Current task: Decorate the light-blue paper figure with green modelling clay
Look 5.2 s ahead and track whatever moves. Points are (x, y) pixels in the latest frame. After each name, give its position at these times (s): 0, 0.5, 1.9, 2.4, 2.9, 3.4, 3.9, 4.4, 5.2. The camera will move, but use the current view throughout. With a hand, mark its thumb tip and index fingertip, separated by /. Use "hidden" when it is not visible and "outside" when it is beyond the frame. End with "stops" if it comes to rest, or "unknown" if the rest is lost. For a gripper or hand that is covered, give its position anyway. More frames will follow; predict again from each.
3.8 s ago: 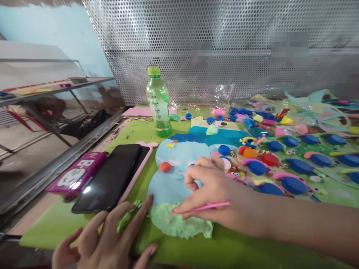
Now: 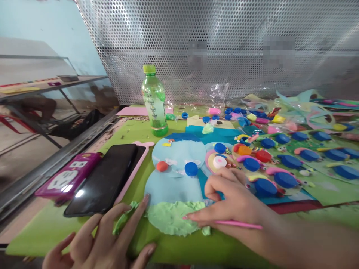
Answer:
pink clay sculpting tool: (227, 231) (226, 234) (232, 241) (210, 234) (241, 244) (184, 199) (188, 201) (202, 200) (199, 195)

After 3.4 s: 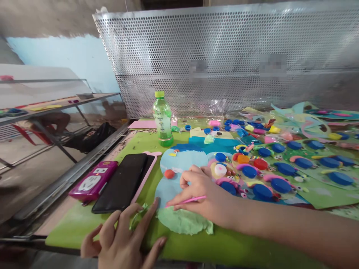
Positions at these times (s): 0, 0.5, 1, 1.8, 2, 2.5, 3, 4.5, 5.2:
pink clay sculpting tool: (190, 200) (193, 202) (205, 202) (202, 197) (204, 199) (208, 200) (213, 199) (198, 203) (220, 209)
left hand: (154, 232)/(155, 204) (157, 233)/(155, 204) (158, 231)/(156, 203) (157, 231)/(156, 203) (157, 233)/(156, 204) (156, 232)/(155, 204) (155, 231)/(155, 204) (161, 227)/(152, 199) (156, 230)/(156, 204)
right hand: (173, 210)/(167, 207) (178, 213)/(171, 212) (191, 209)/(183, 210) (186, 207)/(180, 206) (188, 209)/(183, 209) (194, 212)/(188, 211) (198, 211)/(192, 212) (183, 216)/(178, 214) (202, 220)/(196, 223)

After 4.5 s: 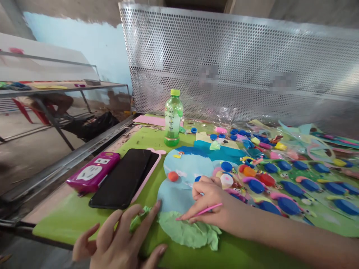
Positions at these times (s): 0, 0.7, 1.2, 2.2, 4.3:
pink clay sculpting tool: (203, 211) (226, 222) (224, 214) (232, 232) outside
left hand: (161, 231)/(156, 200) (155, 234)/(160, 206) (154, 236)/(158, 207) (152, 233)/(158, 206) unknown
right hand: (187, 223)/(181, 220) (207, 231)/(199, 232) (202, 221)/(192, 218) (213, 237)/(202, 236) (286, 242)/(270, 234)

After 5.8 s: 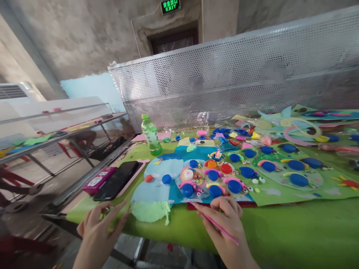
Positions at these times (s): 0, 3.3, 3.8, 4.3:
pink clay sculpting tool: (218, 226) (307, 205) (262, 180) (191, 200)
right hand: (205, 208)/(196, 204) (291, 187)/(276, 188) (241, 179)/(229, 176) (180, 205)/(177, 208)

